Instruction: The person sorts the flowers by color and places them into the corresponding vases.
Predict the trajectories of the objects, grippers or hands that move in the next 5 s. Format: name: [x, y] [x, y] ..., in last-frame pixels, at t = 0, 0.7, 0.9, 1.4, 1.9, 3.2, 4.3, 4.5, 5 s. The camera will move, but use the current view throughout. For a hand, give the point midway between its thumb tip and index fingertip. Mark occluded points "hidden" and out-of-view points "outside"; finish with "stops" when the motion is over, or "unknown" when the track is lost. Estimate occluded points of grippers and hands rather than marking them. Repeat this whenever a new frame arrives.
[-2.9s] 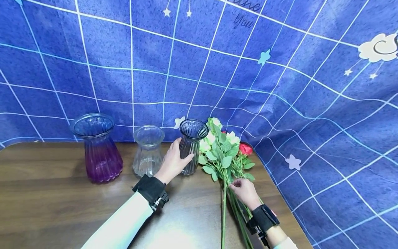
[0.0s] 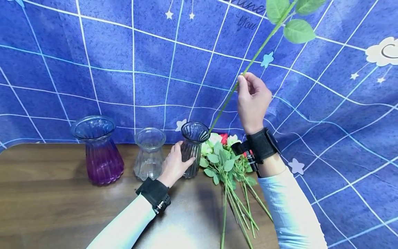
white rose with leafy stem: [269, 38] [246, 57] [241, 68] [236, 86] [234, 101] [237, 106] stops
right hand: [235, 76] [220, 92] [217, 98] [210, 116] [205, 126] [210, 134] [226, 188] [223, 189] [221, 186]

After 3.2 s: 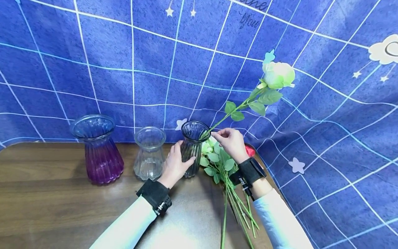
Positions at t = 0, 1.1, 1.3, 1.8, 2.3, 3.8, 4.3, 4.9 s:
white rose with long leaves: [227, 185] [227, 185] [226, 181] [226, 180] [228, 178] [281, 127] [283, 71] [262, 66]
right hand: [210, 136] [226, 191] [223, 192] [221, 189] [223, 186] [258, 147] [255, 98] [240, 85]

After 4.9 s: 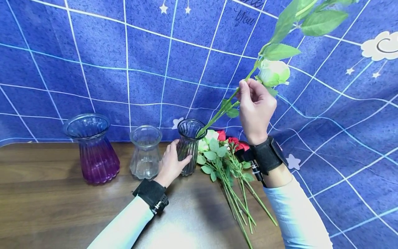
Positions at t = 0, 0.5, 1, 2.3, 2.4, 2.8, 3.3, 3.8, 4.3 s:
white rose with long leaves: [257, 64] [244, 69] [228, 83] [209, 112] stops
right hand: [236, 83] [226, 88] [213, 100] [197, 129] [197, 131] [197, 132] [204, 133] [215, 157] [221, 181]

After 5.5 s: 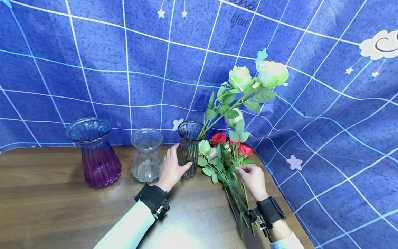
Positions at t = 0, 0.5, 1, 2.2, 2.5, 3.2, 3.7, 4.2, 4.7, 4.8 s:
white rose with round leaves: [237, 159] [264, 147] [288, 135] [244, 61] [237, 61] [223, 72] [218, 84] [212, 98] [207, 111] [206, 113]
right hand: [233, 169] [255, 159] [274, 146] [230, 73] [222, 74] [212, 85] [206, 96] [200, 110] [195, 124] [195, 125]

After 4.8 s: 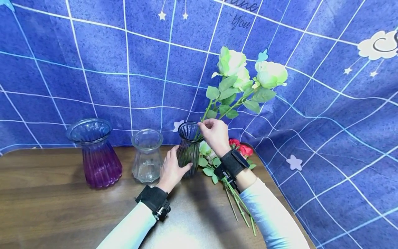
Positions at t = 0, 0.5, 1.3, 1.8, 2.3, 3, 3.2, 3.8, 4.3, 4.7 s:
white rose with round leaves: [206, 113] [205, 119] [207, 123] stops
white rose with bare stem: [226, 180] [226, 180] [226, 180] [226, 180] [226, 180] [224, 172] [225, 171] [243, 159] [273, 146] [288, 133]
right hand: [195, 125] [194, 131] [196, 135] [212, 145] [220, 167] [217, 177] [218, 176] [237, 159] [266, 148] [280, 134]

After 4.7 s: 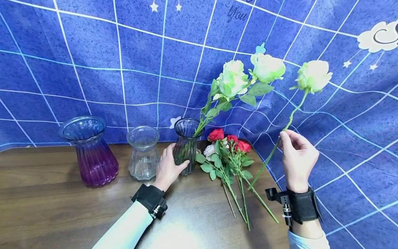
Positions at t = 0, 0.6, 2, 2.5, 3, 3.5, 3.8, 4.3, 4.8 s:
white rose with bare stem: [284, 131] [278, 88] [216, 74] [209, 76] [197, 87] [188, 101] [188, 107] [187, 116] [186, 121]
right hand: [278, 131] [269, 91] [215, 77] [209, 80] [199, 90] [193, 103] [191, 110] [189, 120] [188, 126]

